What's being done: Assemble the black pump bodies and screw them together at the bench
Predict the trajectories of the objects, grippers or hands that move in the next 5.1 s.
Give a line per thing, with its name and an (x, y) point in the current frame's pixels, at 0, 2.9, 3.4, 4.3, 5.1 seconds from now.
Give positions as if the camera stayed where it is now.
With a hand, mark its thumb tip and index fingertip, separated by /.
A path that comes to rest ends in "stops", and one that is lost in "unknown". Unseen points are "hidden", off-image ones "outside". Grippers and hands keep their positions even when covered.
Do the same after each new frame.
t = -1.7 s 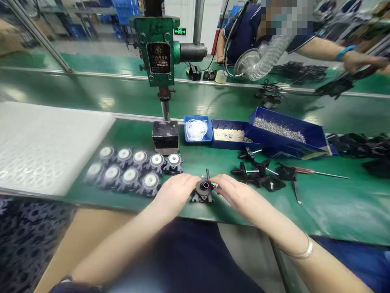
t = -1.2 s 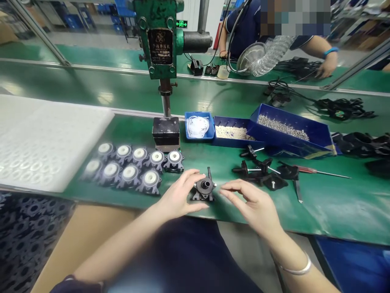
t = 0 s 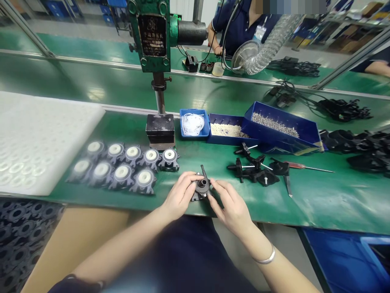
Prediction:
black pump base with white rotor: (169, 157) (169, 157) (169, 157) (197, 187) (195, 187)
black pump cover with metal shaft: (239, 168) (239, 168) (243, 164) (225, 163) (210, 163)
left hand: (193, 185)/(202, 179) (209, 213)/(224, 204) (197, 203)/(208, 186) (203, 200)/(201, 170) (201, 204)/(190, 165)
right hand: (211, 195)/(210, 179) (334, 170)/(343, 160) (243, 174)/(235, 164) (233, 153)/(225, 158) (215, 152)/(208, 158)

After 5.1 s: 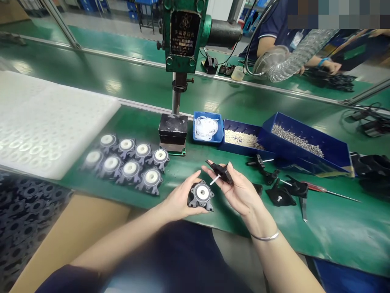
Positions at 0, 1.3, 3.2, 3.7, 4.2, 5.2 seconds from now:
black pump base with white rotor: (202, 195) (197, 198) (173, 117) (170, 119) (176, 175) (216, 200)
black pump cover with metal shaft: (220, 172) (207, 189) (179, 110) (173, 111) (177, 167) (216, 193)
press lever with red knob: hidden hidden hidden (238, 57) outside outside
left hand: (207, 214)/(199, 171) (207, 213)/(206, 186) (181, 126)/(177, 105) (179, 126)/(175, 107) (189, 179)/(183, 155) (213, 201)/(223, 187)
right hand: (229, 162)/(220, 168) (200, 191)/(207, 195) unknown

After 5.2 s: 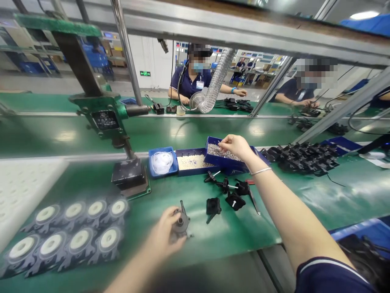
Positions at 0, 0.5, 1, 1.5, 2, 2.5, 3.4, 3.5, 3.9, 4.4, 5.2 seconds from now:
black pump base with white rotor: (180, 230) (180, 229) (179, 230) (179, 230) (178, 230) (179, 220) (176, 225) stops
black pump cover with metal shaft: (180, 222) (181, 219) (181, 220) (180, 221) (179, 222) (179, 213) (175, 215) stops
small silver screws: hidden hidden hidden hidden hidden hidden (179, 194) (173, 203) (168, 208) (180, 204) (186, 210)
left hand: (180, 233)/(182, 214) (182, 236)/(179, 213) (183, 235)/(178, 212) (182, 235)/(178, 211) (179, 232)/(179, 213) (178, 223)/(178, 206) (176, 210)/(170, 195) (176, 208)/(171, 197) (174, 214)/(174, 204) (165, 209)/(165, 206) (168, 218)/(171, 217)
right hand: (218, 144)/(220, 146) (184, 204)/(186, 208) (180, 207)/(181, 212) (186, 218)/(174, 207) (214, 152)/(213, 150) (218, 144)/(218, 144) (180, 189)/(183, 193) (172, 203)/(176, 206) (169, 210)/(173, 215) (180, 201)/(183, 205) (187, 205)/(189, 209)

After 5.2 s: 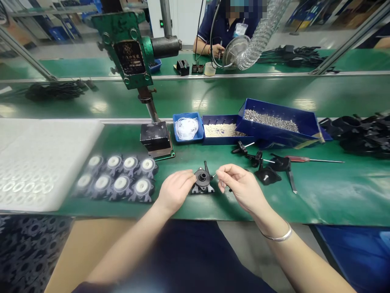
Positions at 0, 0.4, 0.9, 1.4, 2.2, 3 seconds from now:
left hand: (194, 181)/(197, 180) (200, 190)/(199, 175) (202, 191)/(207, 189) (204, 187)/(206, 189) (204, 187)/(205, 188) (201, 196)/(207, 189)
right hand: (217, 171)/(218, 175) (216, 176)/(217, 182) (219, 177)/(217, 179) (214, 178)/(205, 174) (218, 187)/(211, 175) (219, 188)/(216, 173)

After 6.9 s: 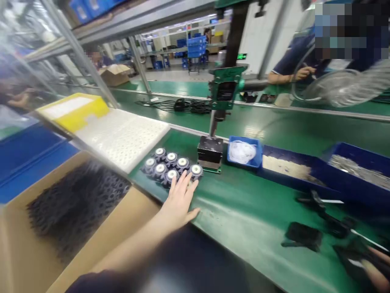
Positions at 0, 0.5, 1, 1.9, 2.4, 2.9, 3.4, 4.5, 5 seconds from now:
black pump base with white rotor: (181, 184) (200, 192) (221, 202) (224, 200) (217, 199) (218, 204) (216, 208) (209, 137) (209, 137)
black pump cover with metal shaft: hidden hidden (262, 187) (228, 184) (222, 192) (222, 195) (221, 202) (210, 129) (208, 129)
left hand: (200, 208)/(202, 185) (212, 216)/(217, 197) (231, 229)/(229, 190) (231, 226)/(225, 184) (230, 225)/(228, 187) (229, 226)/(230, 200) (230, 231)/(229, 200) (220, 147)/(218, 127) (219, 145)/(217, 125)

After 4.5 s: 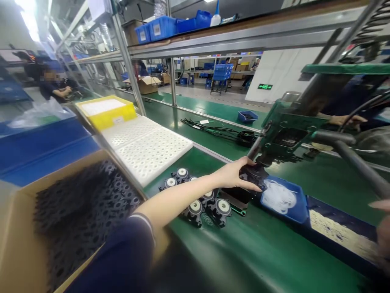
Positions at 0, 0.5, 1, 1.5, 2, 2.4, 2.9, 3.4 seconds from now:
black pump base with white rotor: (252, 177) (251, 177) (272, 284) outside outside stops
black pump cover with metal shaft: (257, 171) (255, 170) (280, 276) (285, 286) (287, 285) (289, 286) (288, 286) (291, 288)
left hand: (263, 193)/(258, 165) (263, 191)/(257, 164) outside/(281, 266) outside/(295, 282) outside/(298, 279) outside/(300, 279) outside/(299, 280) outside/(300, 280)

